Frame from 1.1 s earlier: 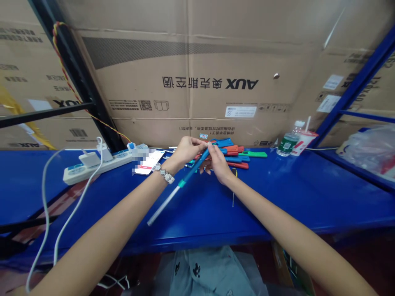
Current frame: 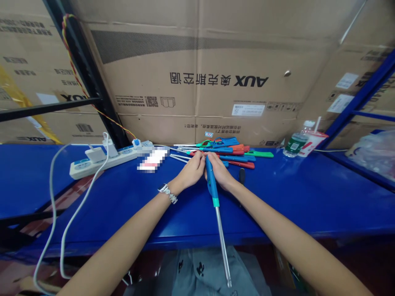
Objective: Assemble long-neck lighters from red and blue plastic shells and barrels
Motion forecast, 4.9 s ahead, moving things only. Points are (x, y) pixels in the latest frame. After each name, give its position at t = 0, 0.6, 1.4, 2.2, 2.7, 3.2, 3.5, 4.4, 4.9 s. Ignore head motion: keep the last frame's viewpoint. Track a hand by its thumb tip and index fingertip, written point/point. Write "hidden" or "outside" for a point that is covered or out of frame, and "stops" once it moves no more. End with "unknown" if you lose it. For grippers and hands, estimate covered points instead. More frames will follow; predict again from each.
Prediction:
blue lighter shell: (211, 177) (212, 177) (213, 178) (212, 182) (214, 178) (213, 178) (214, 178) (225, 150) (221, 180)
small teal collar: (216, 202) (218, 202) (220, 203) (219, 206) (221, 204) (219, 204) (220, 202) (203, 153) (201, 159)
metal lighter barrel with inner mechanism: (223, 246) (228, 252) (232, 247) (231, 245) (234, 254) (229, 255) (231, 248) (185, 156) (183, 142)
left hand: (205, 157)/(203, 163) (205, 160)/(206, 164) (204, 153)/(203, 163) (207, 153)/(200, 164) (206, 158)/(206, 162) (206, 156)/(203, 162) (205, 155)/(203, 164) (205, 158)/(205, 154) (205, 147)/(196, 161)
right hand: (206, 149)/(201, 156) (206, 149)/(200, 155) (205, 150)/(201, 155) (202, 156)/(199, 156) (207, 149)/(200, 154) (207, 149)/(200, 154) (207, 150)/(201, 153) (234, 140)/(237, 145) (205, 162)/(207, 165)

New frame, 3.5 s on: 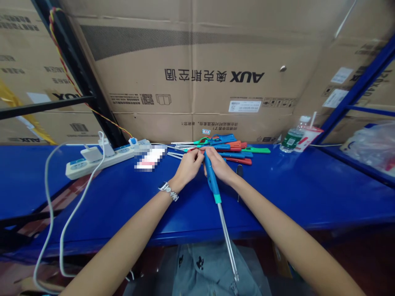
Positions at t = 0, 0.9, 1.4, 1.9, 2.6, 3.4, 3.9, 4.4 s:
blue lighter shell: (211, 174) (221, 147) (218, 177) (216, 189) (219, 191) stops
small teal collar: (217, 198) (200, 150) (197, 156) (194, 157) (195, 156) (189, 141) (184, 137) (179, 135)
metal lighter barrel with inner mechanism: (228, 242) (181, 154) (179, 139) (189, 144) (191, 147) (193, 148) (193, 150) (191, 151)
left hand: (202, 152)/(200, 162) (202, 155)/(202, 151) (201, 144)/(193, 159) (197, 142)/(193, 154) (200, 145)/(195, 156) (187, 128)/(190, 138) (185, 134)/(185, 132) (181, 129)/(177, 141)
right hand: (204, 147)/(199, 150) (231, 137)/(234, 142) (202, 159)/(204, 162) (195, 161)/(197, 168) stops

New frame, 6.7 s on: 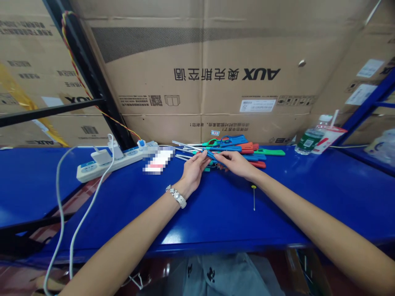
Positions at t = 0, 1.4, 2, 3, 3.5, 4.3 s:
blue lighter shell: (220, 162) (217, 147) (214, 147) (228, 141) (229, 140) (252, 137)
blue lighter shell half: hidden (194, 162) (197, 168) (220, 143) (227, 141) (251, 138)
metal lighter barrel with inner mechanism: (188, 146) (191, 165) stops
spare blue plastic shells: (236, 140) (236, 140) (236, 140) (233, 138) (231, 137) (255, 134)
left hand: (209, 151)/(207, 153) (196, 140)/(197, 146) (195, 137)/(196, 144) (218, 143)/(212, 137) (225, 145)/(225, 136) (245, 139)/(244, 140)
right hand: (211, 155)/(212, 163) (212, 151)/(207, 145) (214, 155)/(208, 142) (236, 144)/(228, 133) (236, 146)/(227, 135) (258, 143)/(252, 134)

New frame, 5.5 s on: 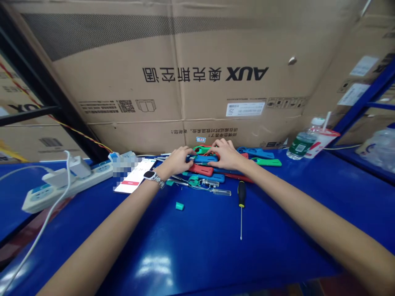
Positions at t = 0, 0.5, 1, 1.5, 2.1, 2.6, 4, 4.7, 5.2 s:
blue long-neck lighter: (204, 160) (203, 151) (196, 217) (200, 203) (198, 204) (197, 205) (193, 206) stops
black and yellow screwdriver: (241, 205) (241, 205) (241, 203) (241, 202) (220, 169) (220, 177) (212, 178) stops
left hand: (192, 160)/(195, 156) (196, 156)/(201, 145) (191, 224)/(192, 211) (208, 208)/(205, 194) (216, 209)/(213, 197) (215, 209)/(212, 197) (214, 209)/(212, 198) stops
right hand: (208, 163)/(207, 157) (211, 156)/(211, 150) (208, 224)/(209, 215) (234, 191)/(236, 185) (217, 170)/(222, 154) (214, 180)/(221, 161) (198, 183)/(214, 180) (203, 186)/(210, 181) (202, 190)/(216, 185)

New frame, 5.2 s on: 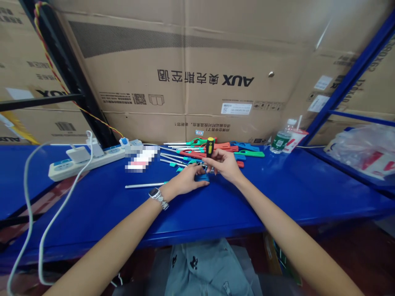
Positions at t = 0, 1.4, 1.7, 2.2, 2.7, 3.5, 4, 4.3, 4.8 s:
left hand: (209, 184)/(206, 177) (218, 146)/(216, 146) (223, 147)/(214, 141) (219, 144)/(214, 141) (216, 143)/(216, 142) (217, 147)/(211, 139) (215, 146)/(209, 141) (217, 148)/(206, 144) (216, 146)/(210, 140)

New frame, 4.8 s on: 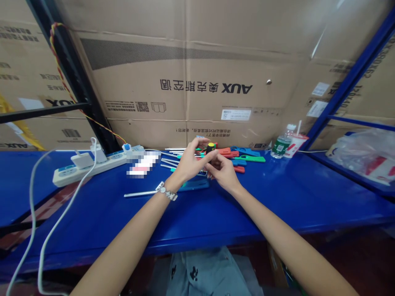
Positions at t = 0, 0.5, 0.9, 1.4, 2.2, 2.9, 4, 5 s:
blue long-neck lighter: (193, 185) (193, 185) (193, 186) (194, 186) (192, 171) (202, 181) (202, 184) (202, 185)
black and yellow screwdriver: (209, 158) (214, 158) (231, 177) (232, 180) (230, 182) stops
left hand: (216, 152)/(210, 146) (203, 153)/(202, 155) (207, 180)/(208, 182) (206, 179)/(205, 182) (206, 153)/(207, 158) (195, 164)/(195, 166) (198, 163)/(195, 168) (199, 161)/(196, 168)
right hand: (202, 162)/(207, 163) (207, 158)/(210, 161) (225, 175)/(234, 182) (226, 177)/(232, 180) (206, 156)/(204, 155) (196, 156)/(195, 161) (198, 158)/(197, 163) (196, 159)/(198, 163)

